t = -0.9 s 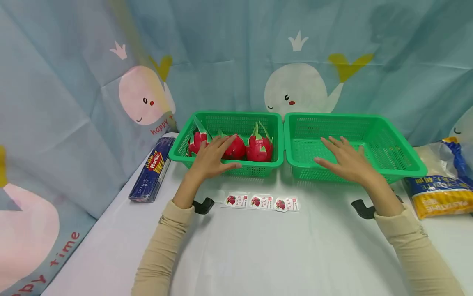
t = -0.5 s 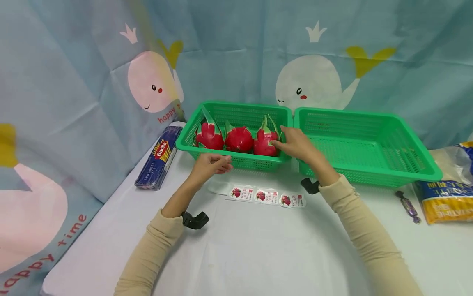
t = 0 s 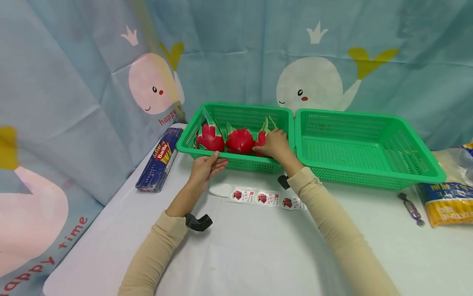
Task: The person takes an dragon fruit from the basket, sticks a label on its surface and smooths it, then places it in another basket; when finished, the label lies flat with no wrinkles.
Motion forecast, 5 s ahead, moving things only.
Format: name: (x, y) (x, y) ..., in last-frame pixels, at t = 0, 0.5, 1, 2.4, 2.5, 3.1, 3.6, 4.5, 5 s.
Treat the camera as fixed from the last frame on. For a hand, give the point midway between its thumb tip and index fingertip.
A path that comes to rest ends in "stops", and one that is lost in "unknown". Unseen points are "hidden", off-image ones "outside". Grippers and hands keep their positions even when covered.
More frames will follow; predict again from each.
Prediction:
red dragon fruit: (264, 141) (263, 139) (272, 124) (280, 225) stops
white dragon fruit label sticker: (242, 196) (242, 196) (242, 196) (242, 196) (242, 196) (242, 196) (251, 189) (279, 188) (279, 187)
white dragon fruit label sticker: (267, 198) (267, 198) (267, 198) (267, 198) (267, 198) (267, 198) (275, 193) hidden hidden
label backing strip: (265, 198) (265, 198) (265, 198) (265, 198) (265, 198) (265, 198) (274, 193) (281, 189) (283, 188)
left hand: (215, 154) (214, 154) (215, 154) (213, 153) (213, 153) (236, 172) (245, 184) (268, 179) (266, 177)
right hand: (259, 142) (256, 140) (267, 119) (276, 219) (278, 212) (290, 198) (300, 193) (272, 182) (272, 182)

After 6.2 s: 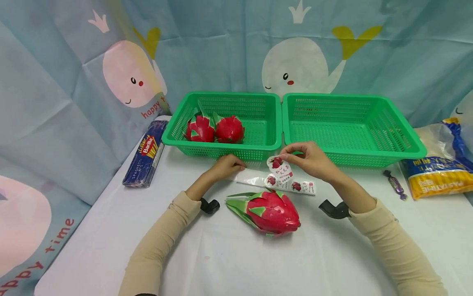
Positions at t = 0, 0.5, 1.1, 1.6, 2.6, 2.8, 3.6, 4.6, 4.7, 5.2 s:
red dragon fruit: (271, 213) (271, 213) (271, 213) (271, 213) (275, 214) (275, 213) (269, 213) (269, 213) (269, 213) (307, 151)
white dragon fruit label sticker: (279, 168) (280, 174) (287, 204) (284, 213) (282, 209) (282, 209) (280, 211) (280, 215) (281, 215) (323, 163)
left hand: (240, 168) (269, 163) (269, 200) (264, 217) (272, 214) (271, 214) (263, 204) (216, 147) stops
right hand: (277, 159) (274, 163) (290, 197) (283, 202) (287, 207) unknown

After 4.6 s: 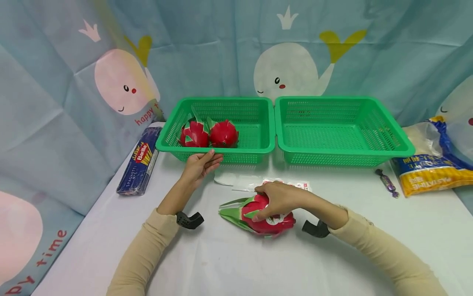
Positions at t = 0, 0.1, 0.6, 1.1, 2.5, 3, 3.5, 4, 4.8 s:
red dragon fruit: (265, 215) (265, 215) (300, 153) (360, 122) (363, 136) stops
red dragon fruit: (223, 134) (223, 134) (223, 134) (223, 134) (223, 134) (223, 134) (220, 132) (228, 133) (258, 125)
white dragon fruit label sticker: (276, 217) (276, 218) (315, 164) (364, 129) hidden (371, 136) stops
right hand: (250, 207) (250, 207) (293, 141) (361, 108) (335, 110) (236, 118) (217, 125) (224, 128) (261, 119)

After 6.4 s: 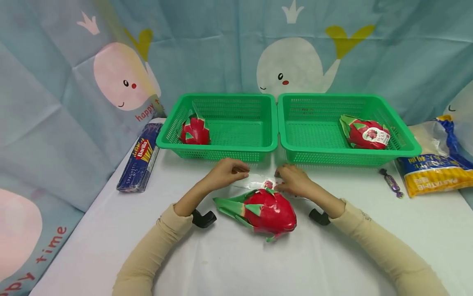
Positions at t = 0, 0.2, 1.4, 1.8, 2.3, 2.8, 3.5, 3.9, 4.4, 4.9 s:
white dragon fruit label sticker: (271, 184) (272, 183) (281, 172) (286, 169) (282, 173) (283, 194) (282, 210) stops
left hand: (245, 174) (253, 174) (246, 171) (247, 167) (266, 166) (266, 192) (262, 209) (273, 212) (271, 218) (272, 223)
right hand: (273, 184) (272, 182) (275, 168) (280, 163) (274, 165) (286, 186) (283, 196) (278, 206) (282, 218) (280, 218)

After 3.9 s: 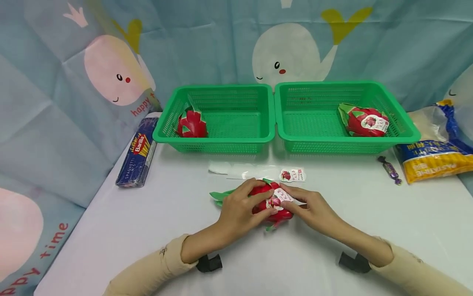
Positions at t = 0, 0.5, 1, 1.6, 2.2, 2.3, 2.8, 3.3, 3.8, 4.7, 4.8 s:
red dragon fruit: (268, 205) (269, 204) (269, 204) (269, 203) (264, 203) (263, 203) (264, 203) (285, 159) (333, 102) (330, 123) (328, 123)
white dragon fruit label sticker: (279, 199) (278, 200) (277, 200) (278, 200) (275, 204) (274, 204) (275, 206) (303, 167) (340, 113) (336, 127) (335, 126)
left hand: (271, 202) (269, 208) (271, 213) (265, 208) (229, 153) (217, 147) (197, 142) stops
right hand: (277, 196) (281, 208) (279, 208) (278, 205) (260, 189) (252, 192) (247, 196) (275, 147) (336, 87) (330, 109) (331, 109)

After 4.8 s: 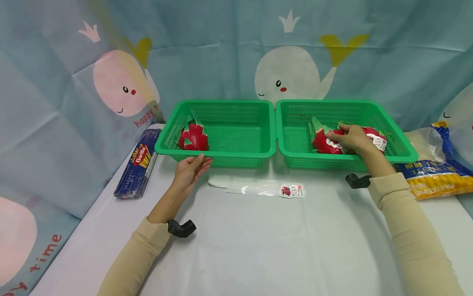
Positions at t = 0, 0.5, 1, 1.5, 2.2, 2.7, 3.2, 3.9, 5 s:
red dragon fruit: (194, 137) (194, 137) (194, 137) (206, 137) (222, 141) (226, 139) (230, 123) (272, 221) (272, 221)
left hand: (199, 155) (195, 151) (183, 126) (196, 131) (209, 140) (207, 137) (208, 122) (253, 211) (248, 182)
right hand: (330, 127) (338, 152) (356, 163) (361, 159) (361, 162) (361, 162) (362, 161) (359, 159) (286, 187)

